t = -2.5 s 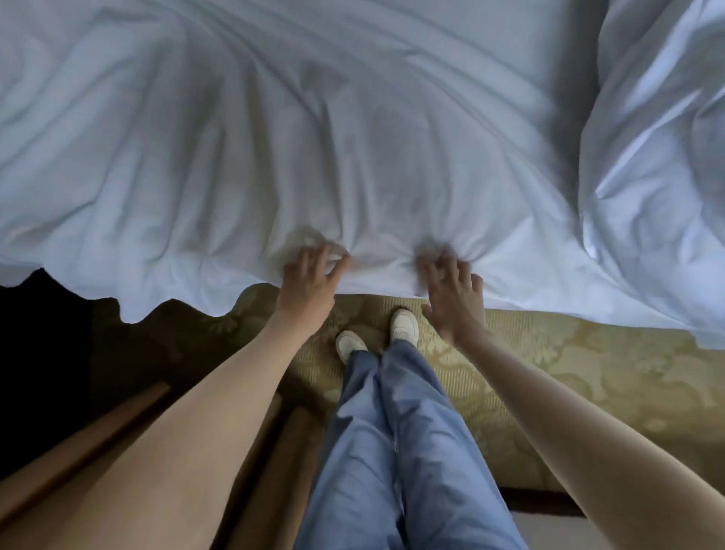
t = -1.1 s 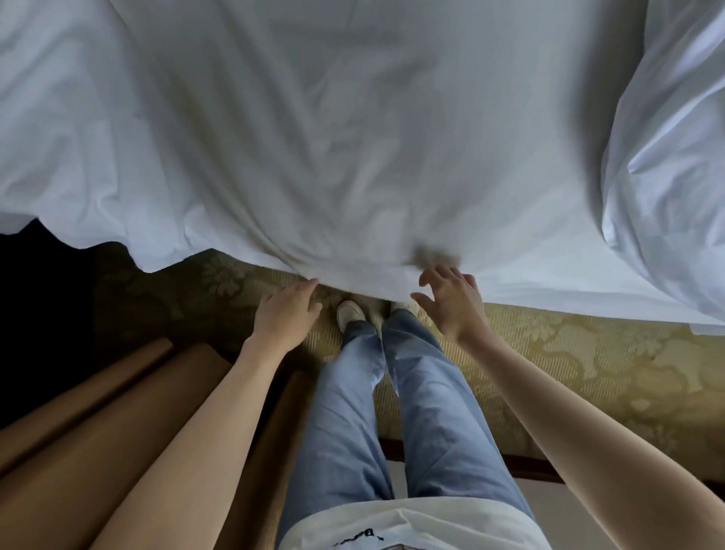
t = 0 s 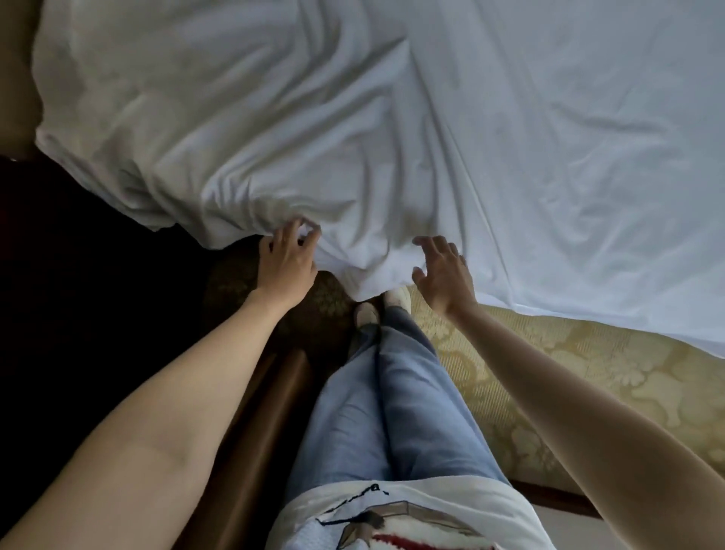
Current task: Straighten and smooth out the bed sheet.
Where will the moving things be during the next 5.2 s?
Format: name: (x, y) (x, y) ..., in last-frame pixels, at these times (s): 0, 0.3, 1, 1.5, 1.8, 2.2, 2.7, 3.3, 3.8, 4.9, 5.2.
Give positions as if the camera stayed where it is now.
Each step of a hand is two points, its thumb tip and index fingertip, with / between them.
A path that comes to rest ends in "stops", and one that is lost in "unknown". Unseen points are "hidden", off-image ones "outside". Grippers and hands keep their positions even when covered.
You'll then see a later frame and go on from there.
white bed sheet: (408, 147) (403, 142) (381, 134) (376, 144) (382, 158) (382, 157) (372, 119) (372, 119) (345, 58) (310, 33) (318, 25)
left hand: (305, 264)/(311, 231) (291, 230)/(295, 204) (251, 245)/(252, 234) (212, 264)/(198, 262) (195, 256)/(182, 254) (199, 263)/(202, 266) (168, 227)/(180, 227) (118, 176)/(128, 157) (141, 149)/(130, 152) (82, 154)/(97, 162) (125, 120)/(95, 122)
right hand: (417, 267)/(416, 239) (378, 261)/(379, 221) (342, 251)/(355, 233) (312, 293)/(307, 289) (302, 299)/(295, 294) (289, 306)/(289, 304) (277, 254)/(278, 236) (173, 137)/(169, 121) (183, 109)/(174, 100) (115, 83)/(113, 93) (139, 79)/(137, 95)

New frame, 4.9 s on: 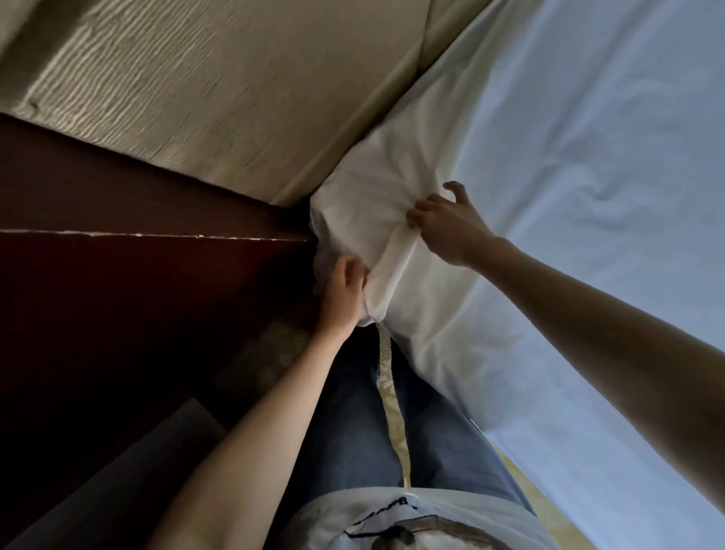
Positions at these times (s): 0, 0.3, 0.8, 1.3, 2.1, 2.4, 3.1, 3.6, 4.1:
white bed sheet: (566, 204) (573, 195) (570, 194) (562, 202) (551, 199) (555, 200) (559, 199) (557, 199) (557, 189)
left hand: (361, 263)/(362, 265) (400, 233)/(367, 207) (390, 243)/(378, 234) (340, 221)/(331, 218) (350, 224)/(342, 218) (364, 228)/(359, 226) (339, 221)/(338, 194) (334, 187)/(341, 182) (354, 197)/(354, 197)
right hand: (431, 225)/(416, 221) (449, 228)/(430, 229) (469, 223)/(452, 216) (438, 207)/(423, 179) (430, 196)/(419, 163) (450, 198)/(438, 168) (459, 208)/(445, 176) (457, 192)/(446, 162) (448, 163)/(436, 122)

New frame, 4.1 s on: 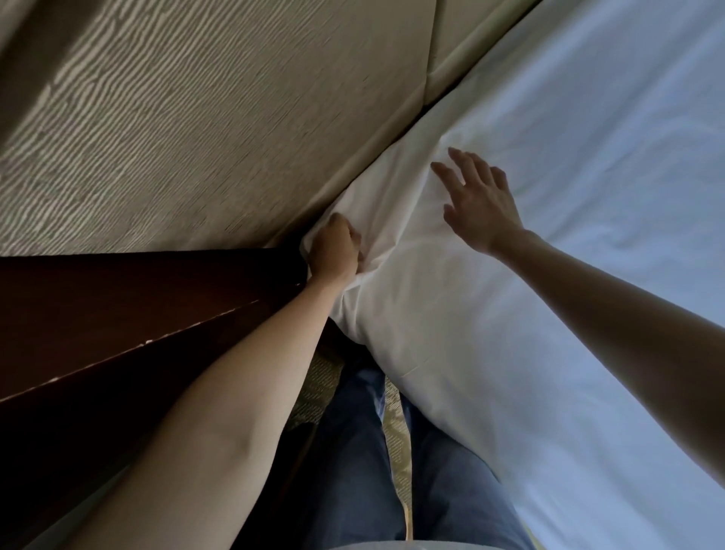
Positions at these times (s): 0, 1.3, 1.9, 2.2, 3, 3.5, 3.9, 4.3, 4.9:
white bed sheet: (578, 221) (591, 206) (533, 252) (508, 258) (508, 300) (530, 274) (527, 280) (544, 279) (592, 255)
left hand: (354, 234)/(354, 234) (318, 219)/(326, 221) (367, 204)/(359, 191) (367, 203)/(358, 187) (362, 238)/(340, 217) (335, 240)/(312, 237) (357, 277)/(325, 268) (359, 303)/(335, 278) (420, 186)/(421, 161)
right hand: (452, 204)/(441, 161) (463, 206)/(459, 165) (435, 149)/(424, 123) (419, 132)/(420, 134) (402, 196)/(399, 172) (406, 271)/(399, 243) (423, 297)/(415, 267) (437, 282)/(430, 250) (536, 140)/(541, 104)

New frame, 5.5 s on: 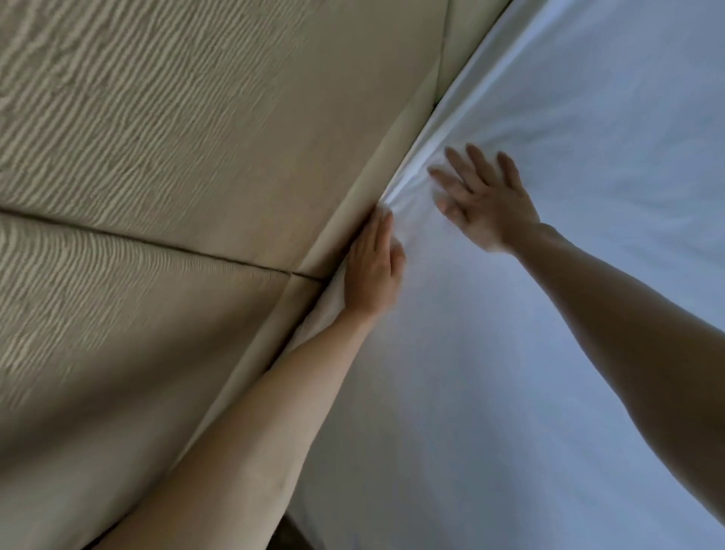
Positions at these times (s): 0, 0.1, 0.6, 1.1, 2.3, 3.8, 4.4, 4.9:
white bed sheet: (532, 318) (518, 301) (506, 277) (509, 374) outside stops
left hand: (394, 246)/(387, 221) (393, 237)/(383, 207) (392, 234)/(384, 205) (371, 275)/(354, 259) outside unknown
right hand: (443, 196)/(438, 162) (444, 182)/(433, 153) (422, 149)/(424, 148) (439, 245)/(439, 212) outside unknown

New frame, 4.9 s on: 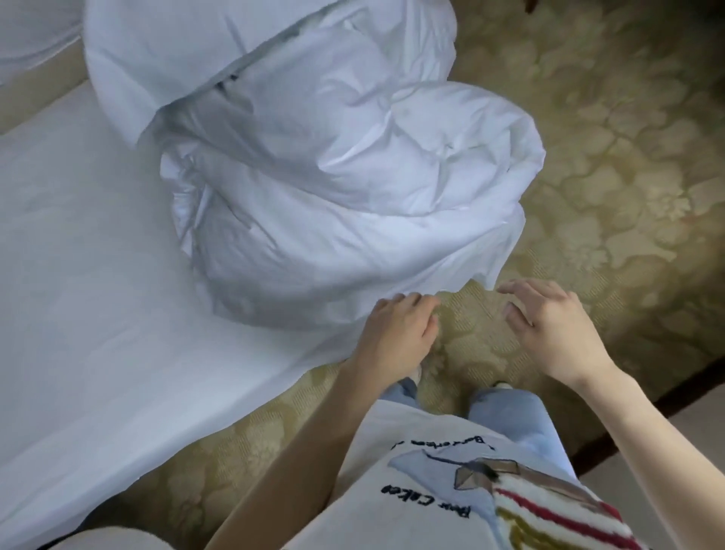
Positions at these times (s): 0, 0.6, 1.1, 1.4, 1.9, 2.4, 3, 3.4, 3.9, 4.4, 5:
left hand: (431, 310)/(431, 305) (603, 210)/(584, 201) (617, 54)/(601, 65) outside/(553, 11) outside outside outside outside outside outside outside
right hand: (510, 307)/(503, 294) (696, 155)/(675, 149) (668, 18)/(648, 22) outside outside outside outside outside outside outside outside

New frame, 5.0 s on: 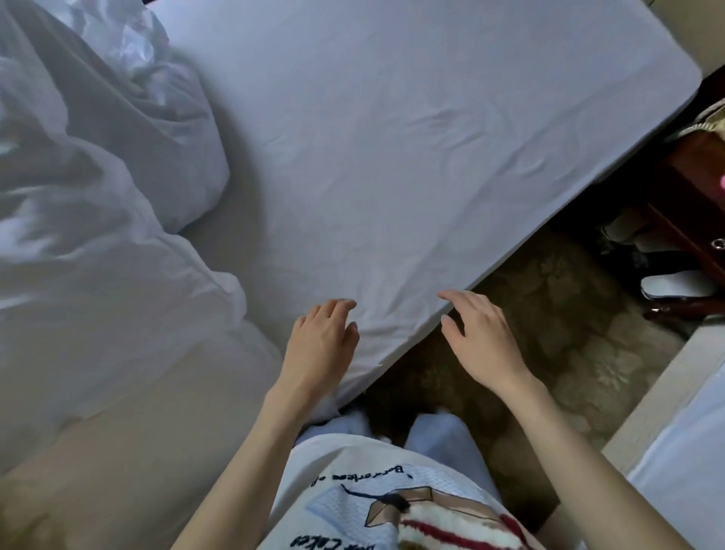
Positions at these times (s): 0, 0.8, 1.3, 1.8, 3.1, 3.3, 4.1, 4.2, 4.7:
white bed sheet: (419, 159) (419, 159) (369, 252) (373, 252) (427, 115) stops
left hand: (351, 322)/(351, 300) (371, 365)/(356, 346) (365, 398)/(361, 372) (357, 390)/(358, 382) (414, 324)/(408, 303) (461, 282)/(458, 265) (645, 124)/(636, 118) (647, 106)/(639, 102) (692, 26)/(685, 30)
right hand: (445, 314)/(439, 289) (433, 316)/(415, 305) (410, 352)/(394, 343) (409, 351)/(399, 348) (510, 276)/(499, 258) (569, 247)/(560, 229) outside outside outside

